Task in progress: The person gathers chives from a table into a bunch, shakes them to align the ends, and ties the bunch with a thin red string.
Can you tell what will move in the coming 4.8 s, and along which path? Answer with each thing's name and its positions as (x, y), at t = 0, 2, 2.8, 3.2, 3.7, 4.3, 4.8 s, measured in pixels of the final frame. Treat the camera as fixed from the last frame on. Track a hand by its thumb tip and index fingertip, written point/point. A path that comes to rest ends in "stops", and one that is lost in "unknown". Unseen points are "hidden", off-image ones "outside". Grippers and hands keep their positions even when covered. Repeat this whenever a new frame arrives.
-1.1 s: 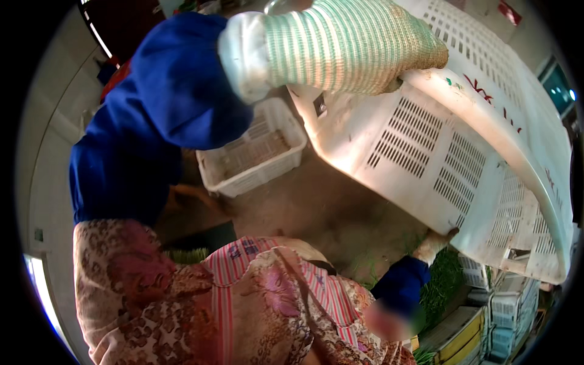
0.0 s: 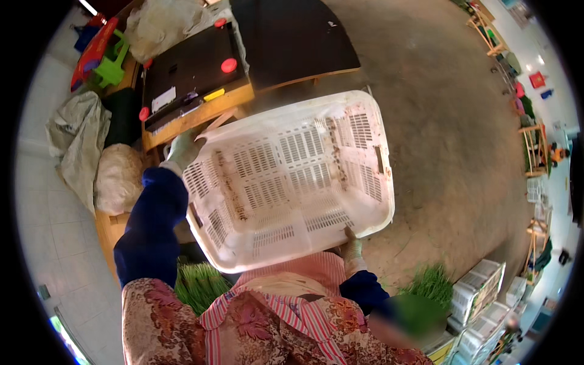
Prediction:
white slotted plastic crate: (287, 181) (344, 255) stops
left hand: (204, 143)/(203, 125) (293, 99)/(336, 131) (405, 338)/(430, 342) (359, 358)/(378, 343) (331, 358)/(340, 351) outside outside
right hand: (345, 229)/(341, 222) (418, 291)/(418, 270) (450, 354)/(457, 347) (355, 351)/(357, 352) (267, 360)/(265, 356) outside outside

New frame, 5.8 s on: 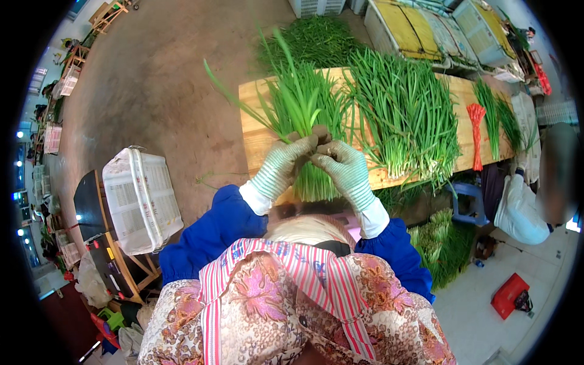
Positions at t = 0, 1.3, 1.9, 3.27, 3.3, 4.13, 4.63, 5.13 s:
small pile of aligned chives: (312, 123) (312, 123) (309, 136) (294, 125) (296, 114) stops
a few chive stalks: (294, 105) (312, 148) hidden hidden hidden hidden hidden hidden
left hand: (311, 138)/(322, 129) (283, 148)/(285, 149) (291, 161)/(287, 168) (304, 148)/(303, 153) (317, 148)/(315, 153) (424, 124)/(412, 122) (408, 125)/(397, 124) (408, 121)/(396, 123)
right hand: (316, 158)/(317, 153) (319, 176)/(325, 170) (330, 178)/(337, 177) (453, 152)/(457, 151) (459, 152)/(463, 151) (471, 139)/(470, 139) (430, 159)/(442, 150) (461, 157)/(465, 152)

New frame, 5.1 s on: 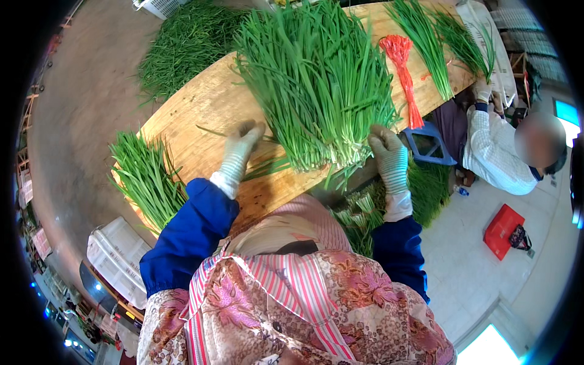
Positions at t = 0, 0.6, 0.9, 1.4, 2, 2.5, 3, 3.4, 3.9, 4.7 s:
large bunch of chives: hidden hidden hidden hidden hidden hidden (282, 102) (271, 98) (265, 105) (220, 122)
left hand: (263, 128)/(258, 127) (40, 202)/(95, 102) unknown
right hand: (368, 139)/(376, 127) (488, 51)/outside unknown

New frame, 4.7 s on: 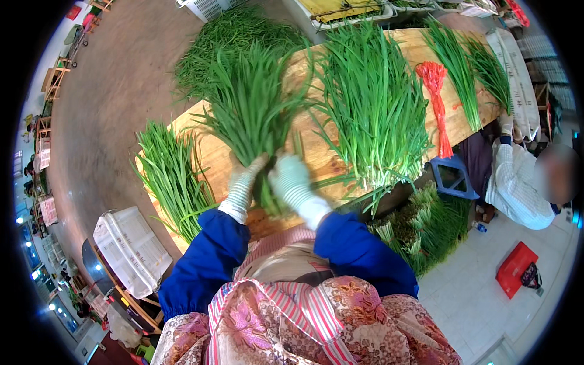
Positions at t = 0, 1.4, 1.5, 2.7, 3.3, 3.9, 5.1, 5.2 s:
large bunch of chives: (258, 123) (105, 90) (103, 74) outside hidden hidden hidden hidden
left hand: (264, 157)/(242, 148) (156, 129)/(147, 83) (172, 132)/(153, 68) (214, 86)/(204, 72) outside (169, 30)/(164, 20) unknown
right hand: (273, 172)/(288, 161) (99, 126)/(96, 79) (122, 127)/(109, 80) unknown

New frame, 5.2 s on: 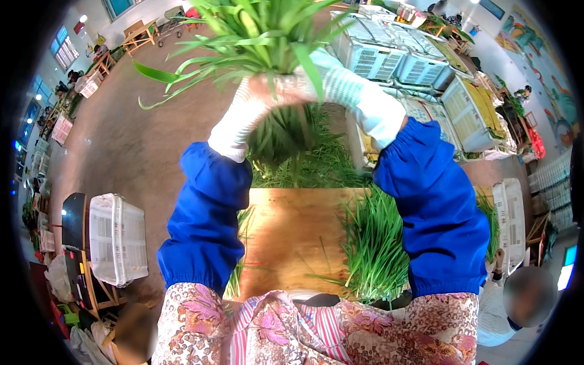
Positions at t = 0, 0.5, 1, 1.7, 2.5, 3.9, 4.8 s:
large bunch of chives: (278, 82) (188, 132) (170, 135) (136, 176) (211, 151) (169, 170) (209, 167)
left hand: (306, 101)/(301, 76) (137, 88)/(152, 80) (111, 118)/(125, 106) (96, 186)/(100, 115) (136, 111)/(153, 97) (101, 132)/(110, 119) (147, 129)/(156, 114)
right hand: (267, 88)/(278, 57) (306, 179)/(303, 144) (265, 160)/(256, 152) (259, 136)/(257, 128) (293, 200)/(279, 188) (277, 254)/(272, 246) (298, 192)/(292, 175)

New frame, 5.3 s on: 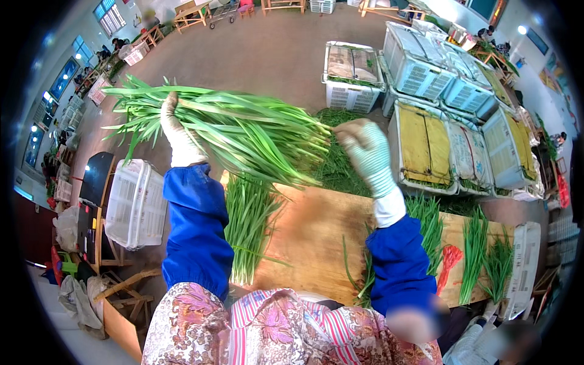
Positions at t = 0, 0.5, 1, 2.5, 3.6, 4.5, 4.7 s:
large bunch of chives: (228, 126) (208, 125) (208, 130) (214, 124) (204, 135) (224, 187) (278, 209)
left hand: (171, 95)/(182, 90) (147, 98)/(164, 89) (147, 103)/(161, 95) (170, 99)/(173, 96) (146, 109)/(160, 96) (164, 140)/(187, 116) (257, 155)/(275, 155)
right hand: (338, 136)/(342, 129) (362, 126)/(367, 121) (340, 130)/(343, 132) (313, 128)/(320, 115) (324, 96)/(323, 79) (328, 263)/(327, 258) (368, 219)/(358, 210)

